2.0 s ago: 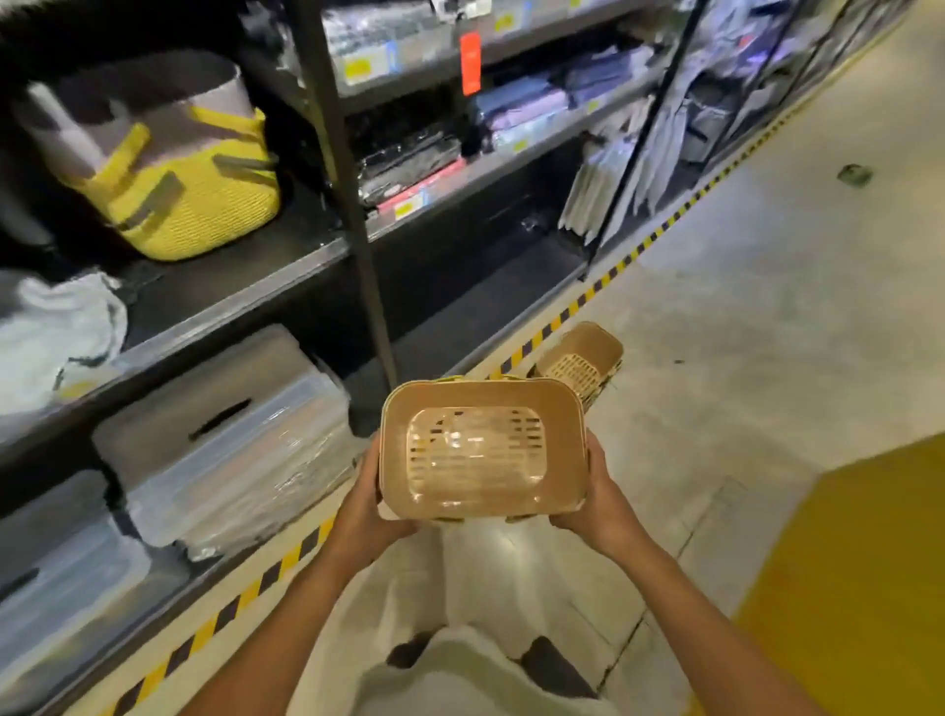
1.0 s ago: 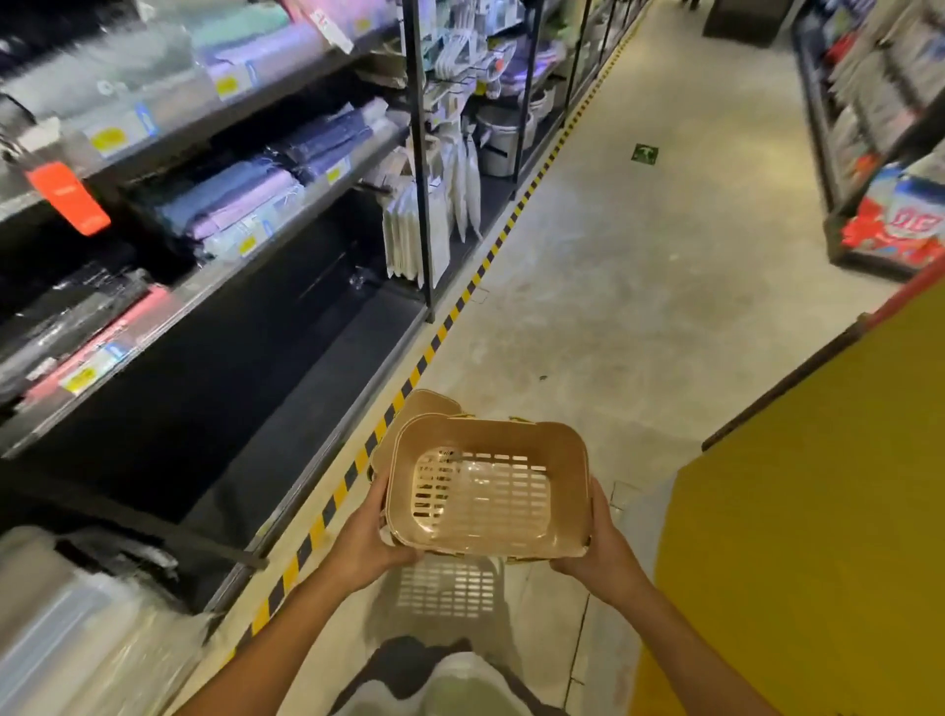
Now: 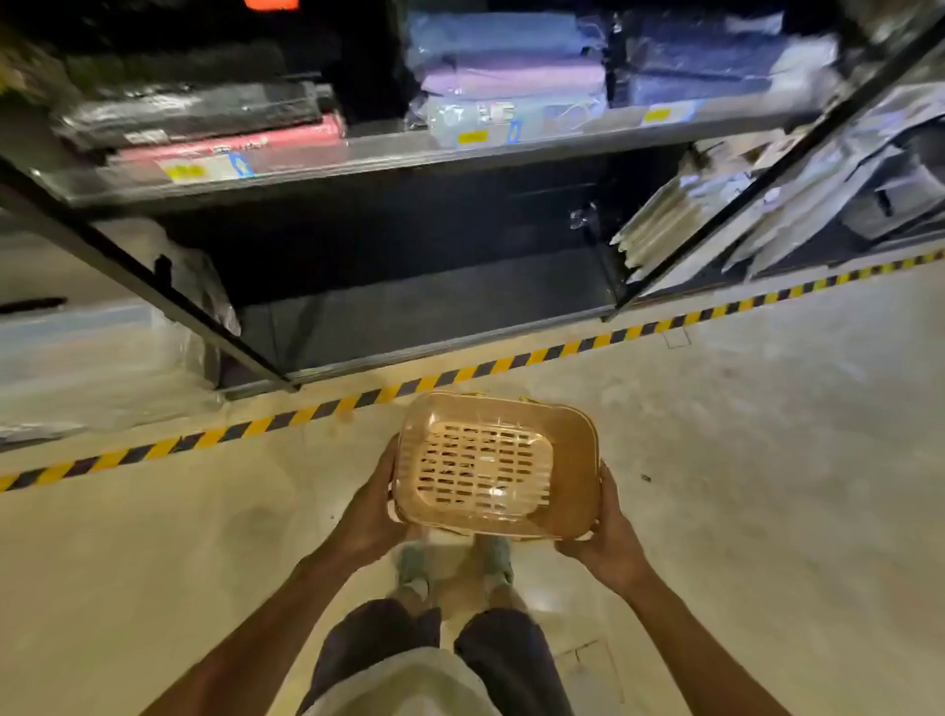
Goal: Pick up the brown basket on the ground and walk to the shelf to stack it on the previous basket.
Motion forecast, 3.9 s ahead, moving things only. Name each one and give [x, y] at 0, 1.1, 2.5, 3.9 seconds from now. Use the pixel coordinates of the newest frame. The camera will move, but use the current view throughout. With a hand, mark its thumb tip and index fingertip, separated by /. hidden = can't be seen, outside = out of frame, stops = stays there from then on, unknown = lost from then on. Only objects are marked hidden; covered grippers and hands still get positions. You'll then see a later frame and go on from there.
brown plastic basket: [496, 466] [471, 438] [247, 683] hidden
left hand: [428, 521]/[410, 435] [449, 504]/[426, 446] outside outside
right hand: [553, 546]/[576, 467] [515, 476]/[514, 422] outside outside

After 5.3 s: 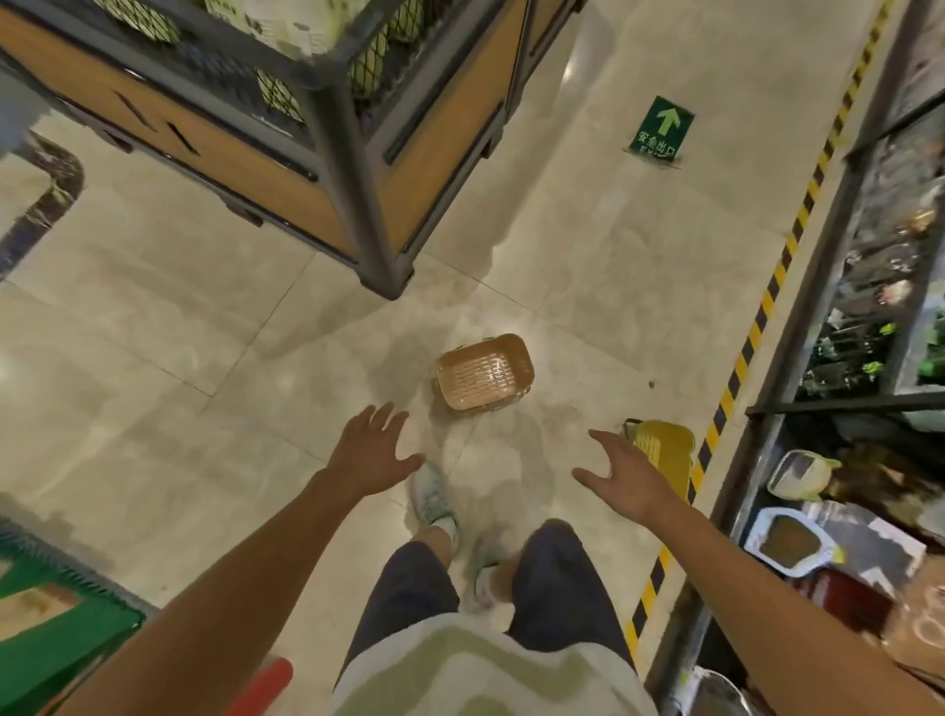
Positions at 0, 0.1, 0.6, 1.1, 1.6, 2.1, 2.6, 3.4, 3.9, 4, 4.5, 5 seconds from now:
brown plastic basket: [484, 372] [484, 372] [484, 372] [485, 375] [480, 356] [442, 330] [274, 536] outside outside outside hidden hidden
left hand: [423, 450]/[401, 405] [426, 430]/[403, 390] [450, 405]/[424, 376] [467, 405]/[444, 372] [460, 402]/[436, 362] [435, 392]/[367, 354] [332, 634]/[193, 685] outside outside unknown
right hand: [574, 468]/[591, 431] [570, 446]/[586, 412] [534, 396]/[539, 365] [514, 399]/[525, 363] [509, 374]/[521, 340] [491, 348]/[494, 296] [357, 511]/[291, 433] outside outside outside unknown

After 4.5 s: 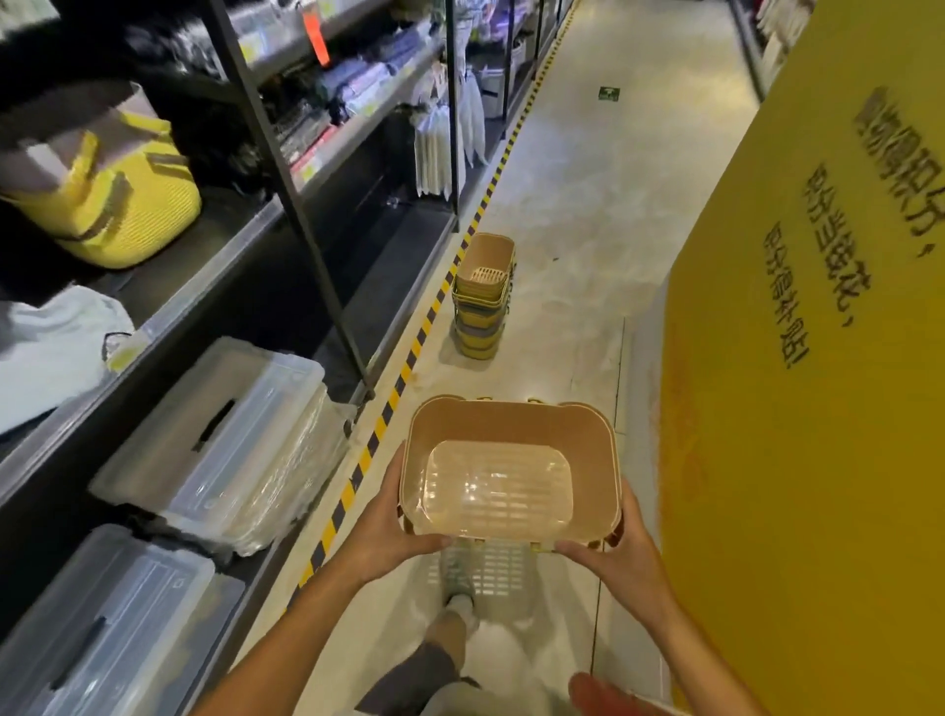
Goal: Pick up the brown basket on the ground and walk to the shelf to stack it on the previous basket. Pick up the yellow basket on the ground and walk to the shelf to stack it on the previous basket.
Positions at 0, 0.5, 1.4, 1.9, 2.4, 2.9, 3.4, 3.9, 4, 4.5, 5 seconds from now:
brown plastic basket: [509, 471] [542, 298] [511, 192] [472, 193] [471, 237] [479, 259] [484, 279] [487, 287] [480, 293] stops
left hand: [456, 539]/[417, 436] [502, 297]/[481, 237] [511, 175]/[477, 149] [483, 157]/[443, 156] [487, 194]/[450, 207] [496, 213]/[462, 233] [502, 250]/[470, 251] [509, 262]/[477, 258] [508, 264]/[479, 259] [511, 231]/[487, 244] [570, 285]/[558, 314]
right hand: [553, 547]/[604, 465] [567, 312]/[611, 274] [552, 158]/[553, 133] [507, 145]/[496, 125] [495, 185]/[476, 174] [500, 204]/[480, 195] [504, 224]/[484, 216] [502, 228]/[485, 223] [507, 228]/[487, 217] [502, 198]/[481, 202] [509, 249]/[487, 268]

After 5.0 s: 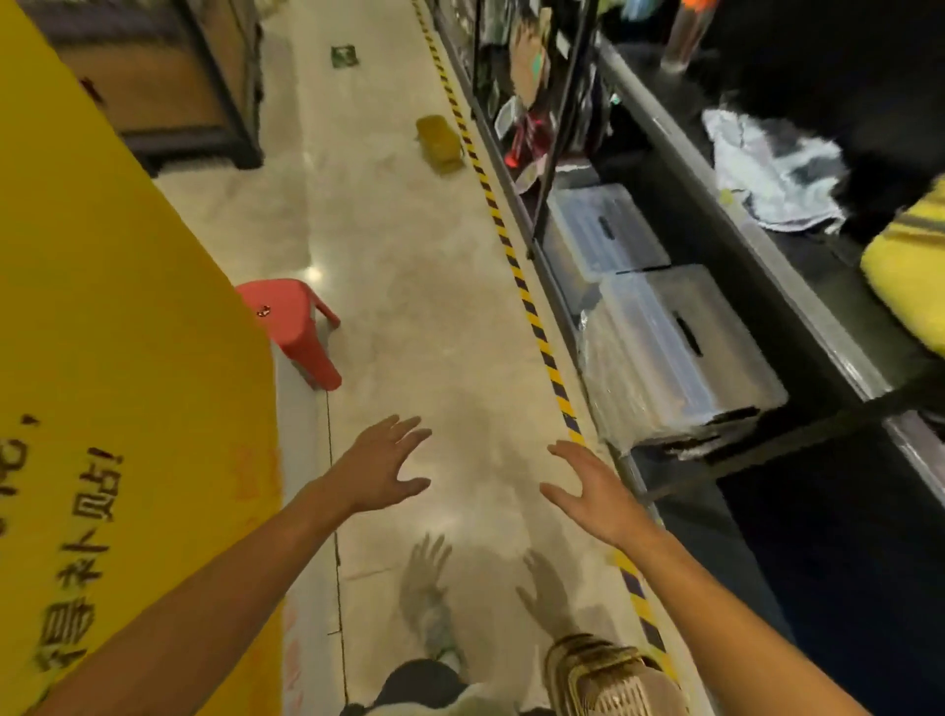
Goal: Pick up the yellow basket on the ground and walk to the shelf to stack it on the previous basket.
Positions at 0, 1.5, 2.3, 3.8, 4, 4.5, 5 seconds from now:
left hand: [430, 479]/[428, 425] [328, 128]/[317, 123] [311, 23]/[307, 22] [396, 32]/[406, 33] [399, 67]/[411, 67] [410, 127]/[424, 119] [416, 116]/[429, 109]
right hand: [542, 485]/[551, 446] [375, 105]/[385, 106] [354, 21]/[365, 26] [421, 44]/[436, 53] [420, 78]/[437, 88] [425, 145]/[450, 149] [427, 130]/[450, 130]

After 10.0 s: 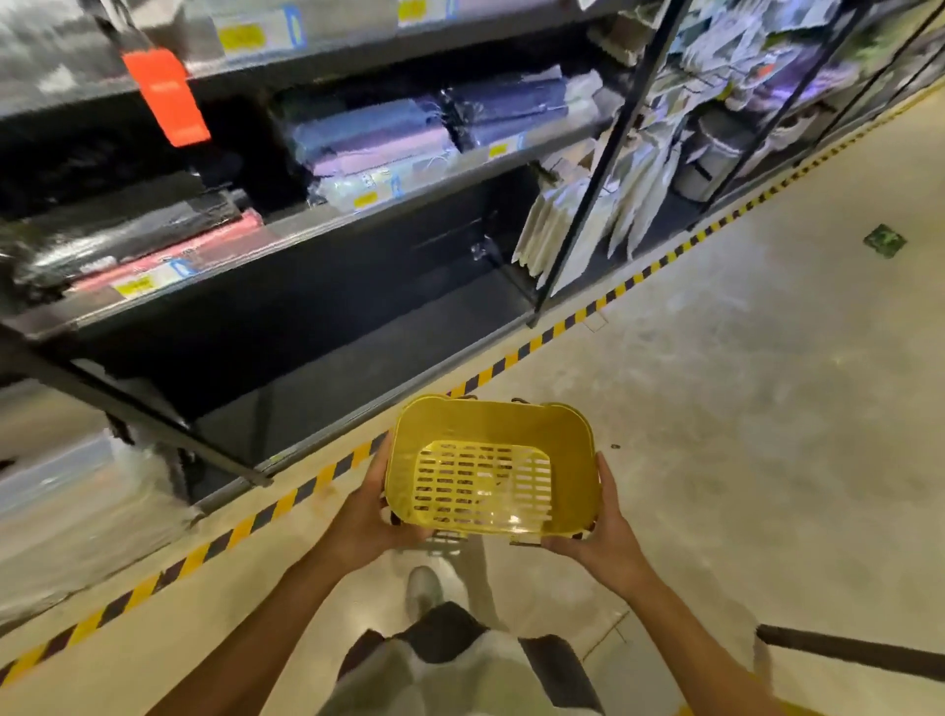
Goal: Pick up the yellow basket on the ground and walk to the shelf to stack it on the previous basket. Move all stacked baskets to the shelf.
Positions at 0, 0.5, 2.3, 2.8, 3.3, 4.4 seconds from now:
yellow plastic basket: [492, 466] [457, 430] [450, 464] [450, 464] [430, 453] [437, 441]
left hand: [435, 536]/[403, 432] [439, 492]/[371, 439] [445, 558]/[395, 536] unknown
right hand: [538, 543]/[579, 457] [525, 465]/[517, 395] [518, 491]/[508, 441] unknown

